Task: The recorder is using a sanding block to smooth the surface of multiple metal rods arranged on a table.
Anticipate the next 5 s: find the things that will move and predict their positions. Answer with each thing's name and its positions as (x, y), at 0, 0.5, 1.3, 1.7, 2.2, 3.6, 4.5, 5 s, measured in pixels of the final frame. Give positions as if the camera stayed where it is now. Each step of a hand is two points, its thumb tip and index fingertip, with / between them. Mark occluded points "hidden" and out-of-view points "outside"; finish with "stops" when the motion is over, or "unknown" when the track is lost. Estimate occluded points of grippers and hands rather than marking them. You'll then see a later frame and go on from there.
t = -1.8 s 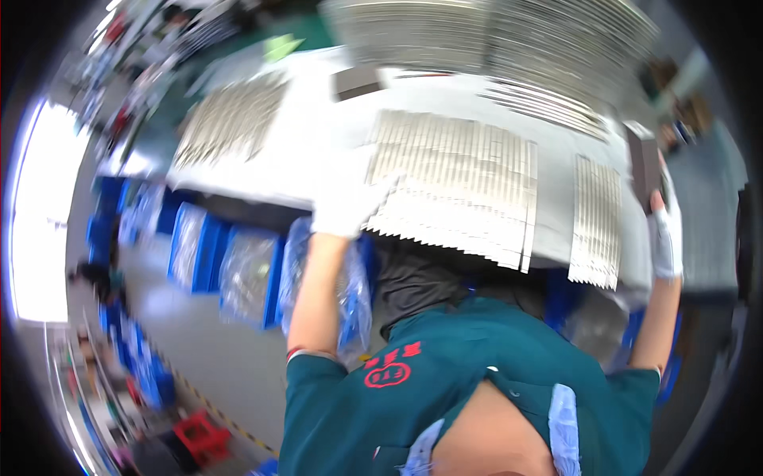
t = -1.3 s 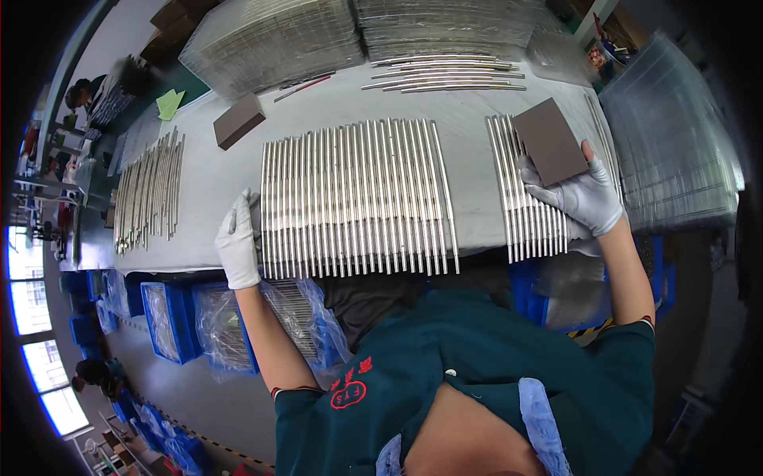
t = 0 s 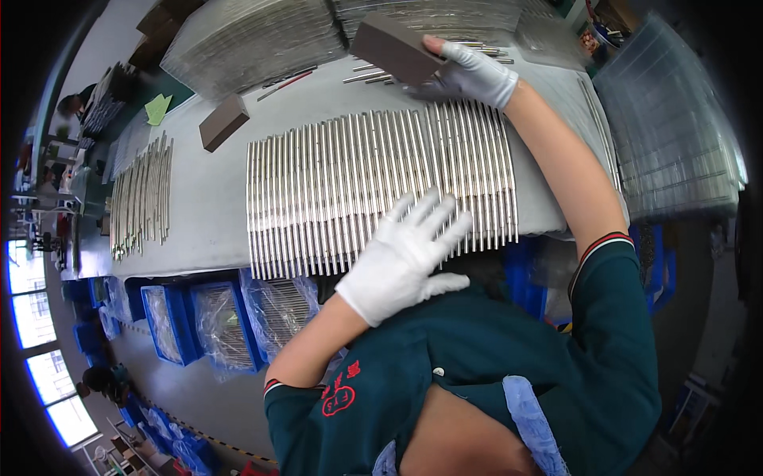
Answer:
brown sanding block: (396, 49) (452, 40) (431, 71) (425, 65) (434, 78) (379, 138) (466, 57) (445, 75)
left hand: (456, 274)/(459, 211) (491, 280)/(513, 223) (518, 263)/(528, 227) (505, 267)/(524, 229) (464, 249)/(473, 195) (283, 181)/(261, 169) (291, 185)/(267, 169) (500, 277)/(523, 226)
right hand: (429, 40)/(397, 51) (484, 40)/(446, 47) (459, 67)/(435, 78) (453, 65)/(428, 74) (458, 102)/(436, 62) (416, 168)/(380, 157) (498, 61)/(465, 60) (479, 68)/(440, 81)

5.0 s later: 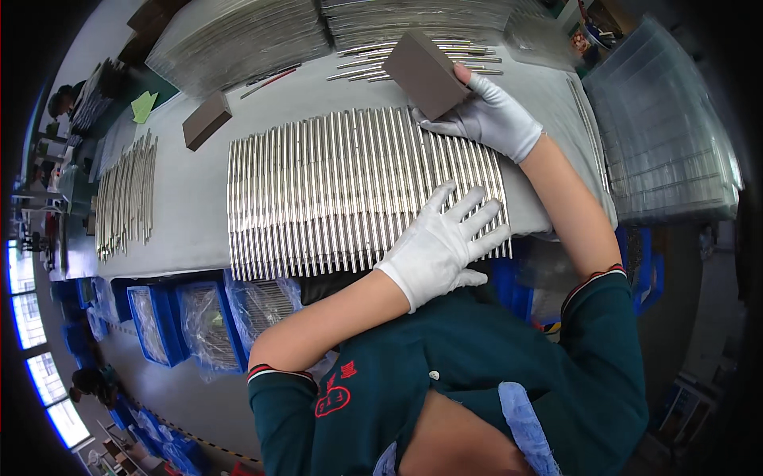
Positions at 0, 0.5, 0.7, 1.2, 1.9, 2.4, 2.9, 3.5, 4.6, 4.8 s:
brown sanding block: (426, 74) (458, 73) (426, 73) (459, 73) (431, 75) (487, 57) (357, 83) (381, 79) (377, 57) (372, 70)
row of shiny metal rods: (364, 190) (371, 189) (371, 190) (372, 189) (371, 191) (359, 191) (338, 193) (339, 193) (344, 203) (335, 203)
left hand: (482, 279)/(505, 227) (500, 281)/(529, 234) (477, 286)/(507, 235) (502, 287)/(537, 256) (479, 291)/(518, 259) (464, 287)/(496, 236) (426, 288)/(445, 228) (437, 294)/(467, 243) (537, 407)/(572, 396) (430, 304)/(449, 248)
right hand: (460, 66)/(421, 79) (492, 71)/(454, 77) (462, 65)/(421, 76) (494, 66)/(450, 74) (472, 65)/(427, 77) (522, 56)/(477, 60) (388, 62)/(350, 86) (412, 59)/(373, 83) (402, 10)/(362, 21) (397, 51)/(368, 65)

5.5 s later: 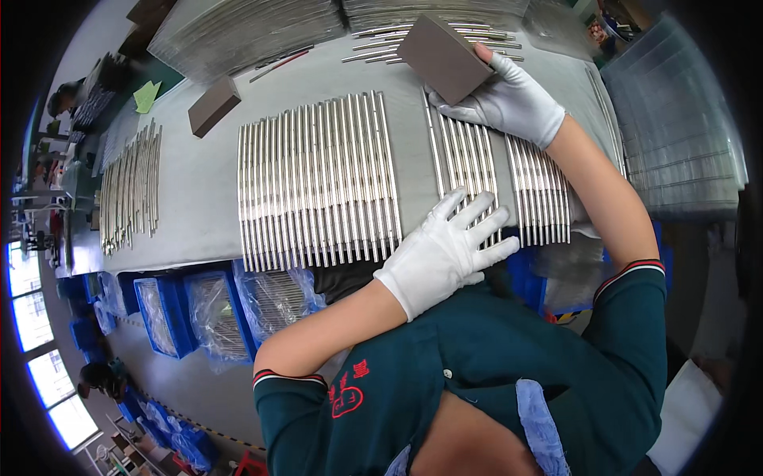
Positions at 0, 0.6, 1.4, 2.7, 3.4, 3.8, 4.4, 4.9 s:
brown sanding block: (445, 58) (387, 62) (557, 42) (401, 62) (369, 64) (373, 62) (421, 56) (269, 79)
row of shiny metal rods: (358, 178) (360, 178) (476, 172) (400, 155) (403, 162) (407, 164) (429, 157) (292, 184)
left hand: (481, 275)/(511, 240) (437, 283)/(466, 239) (489, 260)/(487, 177) (454, 284)/(469, 208) (447, 285)/(471, 224) (442, 286)/(472, 232) (453, 286)/(473, 231) (365, 271)/(341, 208)
right hand: (480, 46)/(435, 61) (425, 43)/(382, 60) (576, 62)/(553, 49) (445, 43)/(395, 60) (402, 43)/(365, 69) (407, 40)/(370, 64) (458, 38)/(413, 60) (292, 50)/(272, 83)

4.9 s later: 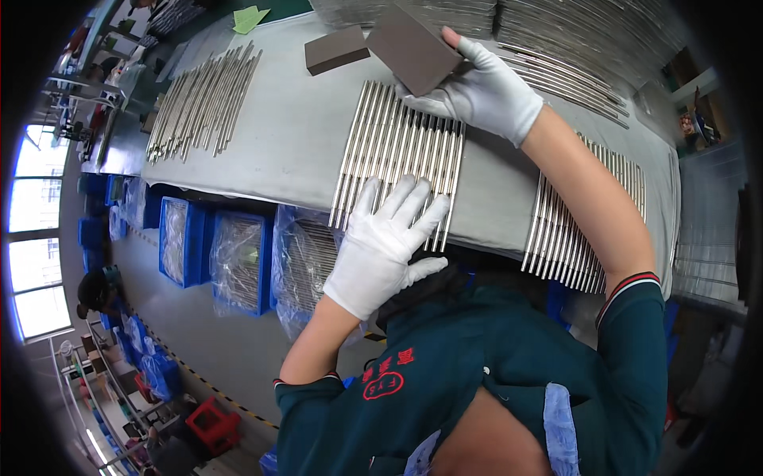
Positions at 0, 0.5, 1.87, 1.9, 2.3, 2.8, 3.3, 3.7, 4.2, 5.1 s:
brown sanding block: (414, 49) (461, 68) (367, 56) (358, 54) (376, 69) (390, 67) (400, 67) (625, 96) (635, 182) (471, 46)
row of shiny metal rods: (402, 157) (463, 163) (382, 166) (382, 165) (397, 166) (404, 164) (409, 167) (532, 192) (541, 198) (532, 194)
left hand: (440, 265)/(446, 198) (469, 287)/(494, 234) (396, 248)/(373, 177) (394, 248)/(370, 177) (422, 266)/(421, 202) (426, 275)/(433, 217) (433, 283)/(440, 214) (455, 267)/(439, 168) (458, 261)/(454, 171) (479, 269)/(498, 197)
right hand: (452, 33)/(412, 54) (498, 54)/(456, 68) (407, 33)/(368, 57) (391, 32)/(356, 56) (406, 45)/(371, 69) (423, 44)/(382, 70) (440, 45)/(396, 67) (654, 127)/(625, 100) (635, 209)/(651, 172) (497, 45)/(472, 44)

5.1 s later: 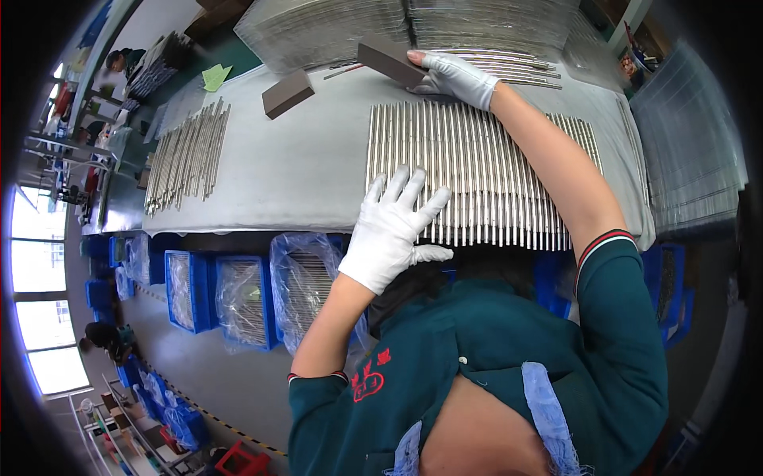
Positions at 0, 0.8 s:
brown sanding block: (392, 62) (503, 140)
left hand: (446, 256)/(445, 186) (417, 226)/(404, 174)
right hand: (410, 54)/(396, 60) (517, 169)/(493, 150)

